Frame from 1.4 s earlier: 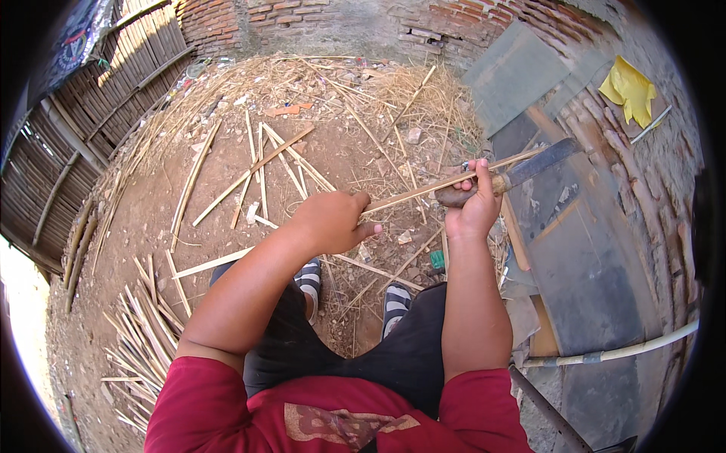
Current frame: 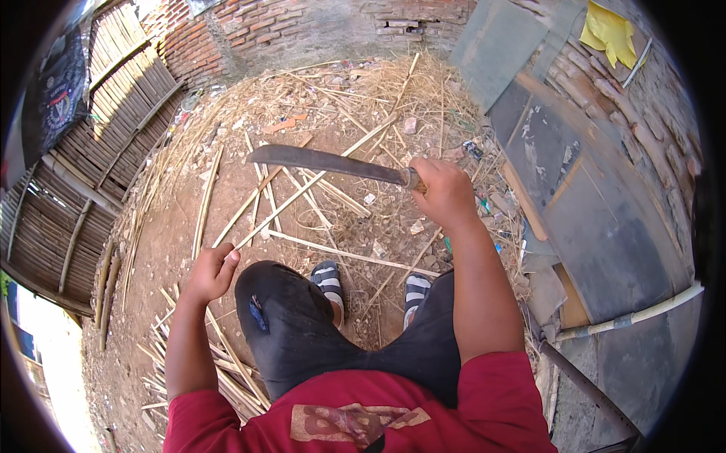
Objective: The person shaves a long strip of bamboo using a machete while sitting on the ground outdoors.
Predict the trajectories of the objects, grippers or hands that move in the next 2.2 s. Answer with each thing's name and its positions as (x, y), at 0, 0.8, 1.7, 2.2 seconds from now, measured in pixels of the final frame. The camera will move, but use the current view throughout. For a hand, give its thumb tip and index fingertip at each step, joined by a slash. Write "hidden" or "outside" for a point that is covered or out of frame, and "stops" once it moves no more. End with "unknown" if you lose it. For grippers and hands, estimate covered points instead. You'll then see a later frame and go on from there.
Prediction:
machete with wooden handle: (346, 166) (349, 154) (415, 104) (371, 130)
long bamboo strip: (281, 207) (263, 220) (246, 235) (244, 236)
left hand: (238, 252)/(226, 264) (233, 257)/(219, 264) (220, 277)/(209, 286) (218, 276)/(206, 284)
right hand: (413, 187)/(413, 165) (411, 188)/(413, 169) (430, 156)/(441, 149) (407, 178)/(415, 166)

